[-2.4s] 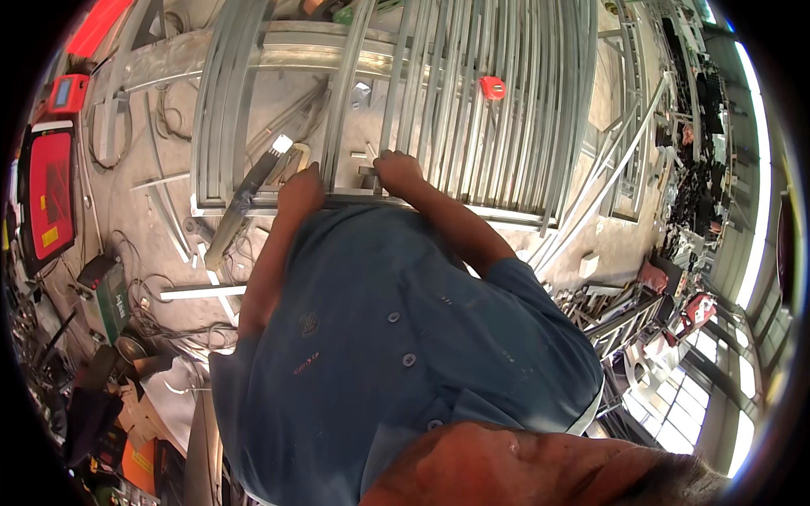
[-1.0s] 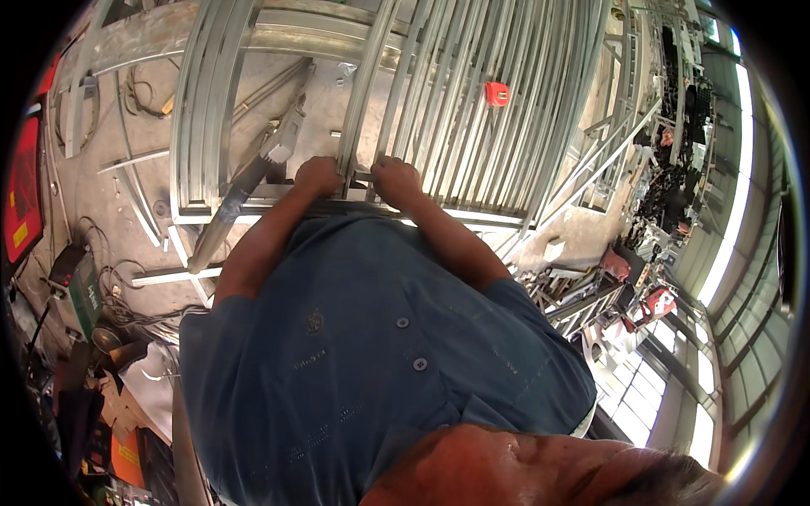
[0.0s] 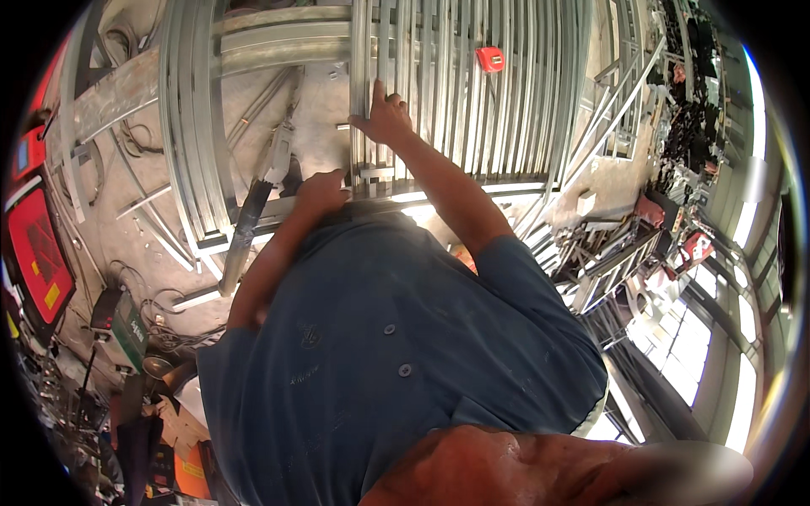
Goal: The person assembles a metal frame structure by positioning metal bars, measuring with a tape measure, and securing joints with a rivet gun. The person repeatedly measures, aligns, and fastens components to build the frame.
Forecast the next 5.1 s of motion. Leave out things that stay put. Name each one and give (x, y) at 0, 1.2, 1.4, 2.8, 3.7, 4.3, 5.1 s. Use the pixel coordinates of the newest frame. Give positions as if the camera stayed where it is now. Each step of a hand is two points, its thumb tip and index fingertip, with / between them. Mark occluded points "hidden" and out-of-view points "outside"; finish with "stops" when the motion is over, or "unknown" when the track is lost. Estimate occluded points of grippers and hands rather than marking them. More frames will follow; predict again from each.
handheld welding gun: (276, 154) (290, 157) (282, 165) (333, 160) (333, 159) (332, 161) (318, 161)
long square steel tube: (359, 70) (356, 38) (357, 37) (357, 64) stops
left hand: (347, 195)/(338, 181) (291, 178)/(277, 151) (282, 186)/(268, 160) (318, 177)/(315, 171) (319, 176)/(317, 171) (318, 180)/(314, 175) (305, 179)/(304, 170)
right hand: (351, 123)/(380, 81) (343, 120)/(369, 98) (344, 120)/(370, 98) (346, 121)/(367, 104) stops

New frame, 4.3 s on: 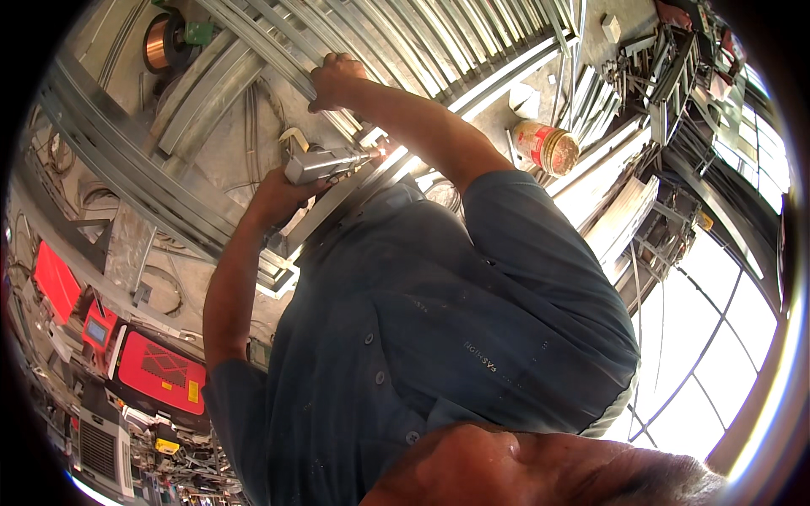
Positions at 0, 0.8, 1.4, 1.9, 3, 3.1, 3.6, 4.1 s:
handheld welding gun: (319, 164) (305, 177) (307, 180) (307, 177) (309, 183) (310, 184) (312, 184) (258, 217)
left hand: (323, 185)/(319, 179) (309, 195)/(306, 185) (308, 199)/(307, 188) (308, 196)/(308, 182) (312, 203)/(308, 191) (315, 203)/(311, 191) (313, 208)/(310, 193) (262, 238)/(253, 228)

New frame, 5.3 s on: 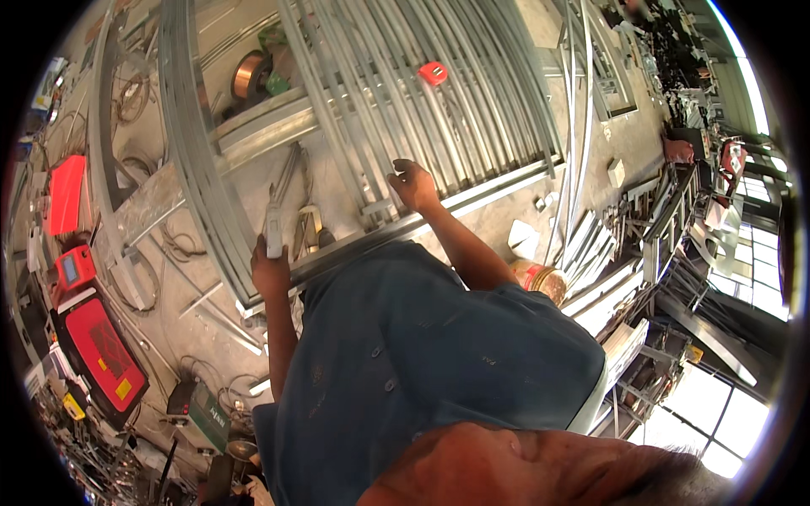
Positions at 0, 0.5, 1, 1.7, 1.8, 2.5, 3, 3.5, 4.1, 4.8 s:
red tape measure: (433, 73) (426, 73) (406, 88) (406, 203) (403, 202) (416, 155) (392, 88) (359, 80) stops
left hand: (285, 249)/(260, 235) (286, 287)/(252, 281) (284, 288)/(252, 284) (382, 225)/(373, 216) (372, 221)/(370, 215) (253, 242)/(257, 244) (265, 274)/(250, 277) (277, 275)/(260, 277) stops
right hand: (391, 175)/(397, 163) (425, 88)/(423, 59) (406, 101)/(401, 82) (387, 189)/(377, 201) (391, 173)/(377, 175) (407, 167)/(397, 163) (386, 93)/(388, 92) (354, 88)/(354, 87) (354, 92)/(354, 91) (357, 95)/(353, 90)

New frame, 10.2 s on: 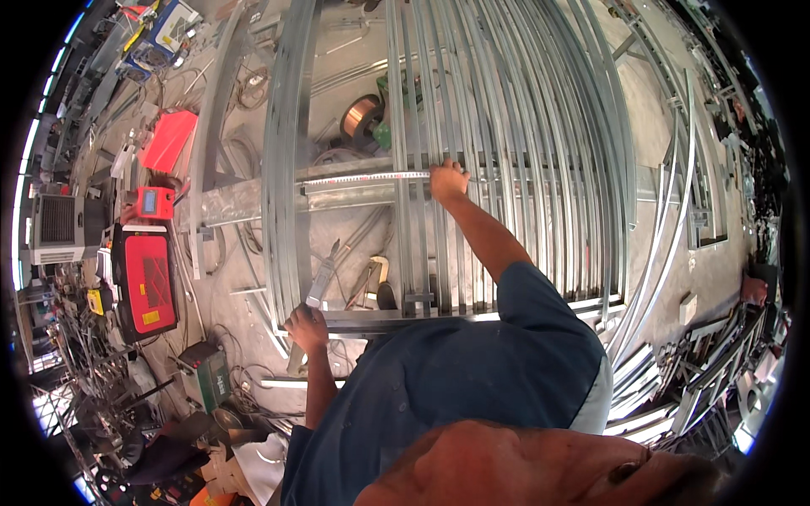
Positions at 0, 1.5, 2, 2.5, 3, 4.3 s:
handheld welding gun: (321, 281) (266, 351) (205, 227) (242, 158) (254, 152) (250, 154)
red tape measure: (438, 175) (461, 273) (413, 289) (392, 298) (381, 292) (373, 305)
left hand: (313, 311)/(303, 305) (291, 348)/(278, 351) (233, 232)/(221, 229) (265, 175)/(256, 176) (269, 176)/(255, 172) (254, 287)/(240, 284)
right hand: (437, 178)/(435, 173) (457, 251)/(452, 251) (407, 264)/(402, 270) (388, 276)/(389, 281) (377, 277)/(380, 283) (360, 291)/(365, 291)

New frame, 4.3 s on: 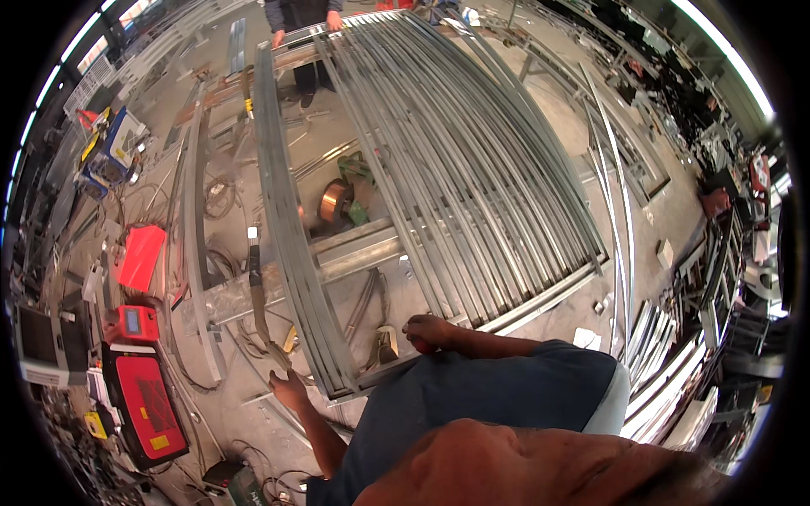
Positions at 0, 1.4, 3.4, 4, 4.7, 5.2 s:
red tape measure: (419, 339) (432, 360) (357, 423) (387, 487) (401, 332) (428, 288)
short gray metal bar: (290, 427) (290, 427) (294, 431) (309, 500) (368, 296) (390, 251)
left hand: (288, 370)/(271, 372) (417, 458)/(409, 458) (335, 451)/(334, 453) outside/(379, 502) (406, 366)/(381, 352) (420, 313)/(400, 297)
right hand: (405, 329)/(406, 332) (411, 357)/(407, 346) (349, 419)/(352, 425) (366, 491)/(361, 485) (376, 325)/(377, 326) (407, 280)/(411, 272)

